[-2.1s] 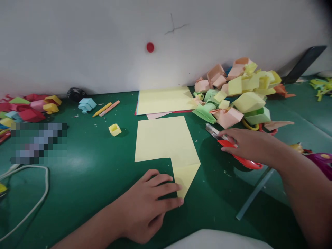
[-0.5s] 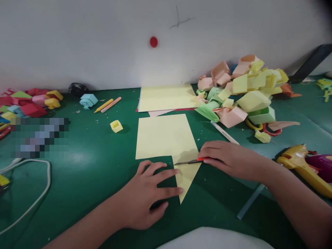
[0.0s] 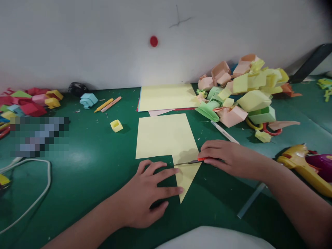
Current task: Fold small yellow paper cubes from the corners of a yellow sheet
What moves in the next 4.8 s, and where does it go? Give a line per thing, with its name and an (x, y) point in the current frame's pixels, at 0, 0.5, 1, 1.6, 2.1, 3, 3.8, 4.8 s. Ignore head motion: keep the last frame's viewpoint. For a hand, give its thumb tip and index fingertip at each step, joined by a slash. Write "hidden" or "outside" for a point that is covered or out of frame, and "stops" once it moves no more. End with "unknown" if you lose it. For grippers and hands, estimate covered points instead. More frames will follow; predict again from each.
left hand: (163, 202)/(183, 192) (162, 201)/(183, 192) (162, 201)/(184, 192) (161, 200)/(183, 192) (166, 201)/(183, 193) (165, 202)/(184, 193) (184, 196)/(184, 192) (193, 194)/(197, 176)

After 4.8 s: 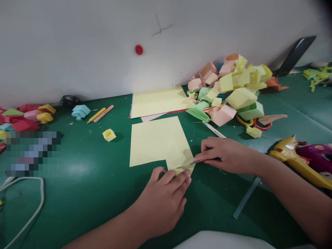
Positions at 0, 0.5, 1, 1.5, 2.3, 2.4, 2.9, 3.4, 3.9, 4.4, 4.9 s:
red utility knife: (201, 160) (204, 160) (205, 160) (208, 159) (210, 159) (210, 158) (212, 158) (212, 157) (198, 159) (194, 163) (194, 163)
left hand: (188, 199)/(192, 180) (187, 199)/(191, 180) (186, 198)/(191, 181) (185, 198)/(192, 181) (185, 198)/(192, 180) (185, 198)/(192, 180) (184, 197)/(192, 181) (184, 197)/(192, 180) (190, 206)/(192, 179) (195, 223)/(192, 180) (195, 222)/(193, 180)
right hand: (205, 160)/(194, 161) (208, 158)/(197, 160) (209, 159)/(198, 160) (211, 159)/(199, 160) (213, 158)/(201, 159) (214, 158)/(201, 159) (216, 157)/(203, 159) (214, 158)/(202, 158) (203, 159)/(193, 158) (198, 162)/(188, 161) (197, 162)/(188, 162)

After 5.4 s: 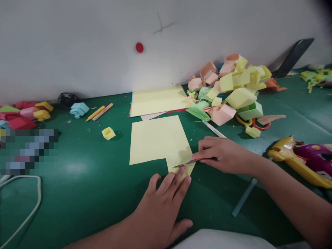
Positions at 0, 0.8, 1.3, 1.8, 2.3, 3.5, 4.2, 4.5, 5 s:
red utility knife: (197, 160) (202, 159) (206, 157) (209, 157) (211, 156) (214, 156) (217, 155) (218, 154) (220, 154)
right hand: (200, 160)/(190, 159) (205, 158)/(195, 159) (208, 158)/(198, 159) (211, 158)/(200, 158) (214, 158)/(202, 158) (217, 158)/(206, 158) (220, 157)/(209, 156) stops

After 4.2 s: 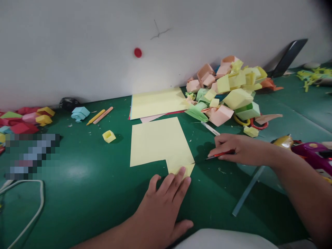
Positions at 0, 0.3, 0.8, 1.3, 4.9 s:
red utility knife: (216, 156) (218, 154) (219, 154) (221, 154) (215, 132)
right hand: (219, 157)/(208, 157) (220, 157)/(209, 157) (221, 157)/(210, 157) (223, 156)/(212, 156) (221, 140)/(206, 126)

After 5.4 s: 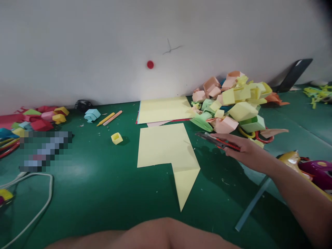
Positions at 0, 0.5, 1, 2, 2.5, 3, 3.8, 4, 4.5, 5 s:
red utility knife: (220, 142) (219, 142) (221, 143) (224, 140) (225, 140) (225, 135) (229, 137) (229, 137) (224, 137) (220, 139)
white pen: (217, 140) (217, 140) (217, 140) (217, 140) (217, 140) (217, 140) (217, 140) (217, 140) (217, 140) (217, 147)
right hand: (226, 149)/(212, 135) (224, 149)/(210, 135) (227, 148)/(209, 136) (230, 146)/(215, 129) (231, 148)/(215, 129) (225, 144)/(219, 121) (229, 149)/(217, 130) (230, 151)/(216, 130) (226, 150)/(225, 133) (224, 147)/(215, 132)

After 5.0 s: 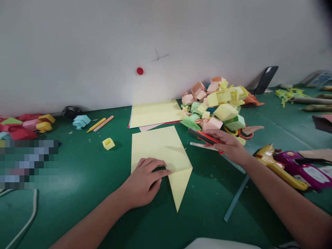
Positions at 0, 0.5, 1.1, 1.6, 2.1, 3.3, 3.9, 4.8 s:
red utility knife: (207, 138) (207, 138) (214, 137) (214, 142) stops
yellow paper sheet with folded corner: (160, 151) (161, 151) (158, 150) (160, 155) (146, 168) (152, 200) (151, 200) (151, 207)
left hand: (158, 178)/(172, 174) (158, 178)/(172, 174) (160, 177)/(171, 172) (166, 186)/(178, 181) (179, 188)/(180, 170) (179, 161)/(179, 164) (178, 161)/(178, 160) (176, 181)/(179, 160)
right hand: (211, 146)/(203, 133) (212, 142)/(209, 129) (219, 141)/(211, 130) (213, 146)/(203, 143) (190, 164)/(184, 149) (185, 163)/(185, 167) (187, 163)/(187, 168) (185, 172)/(179, 164)

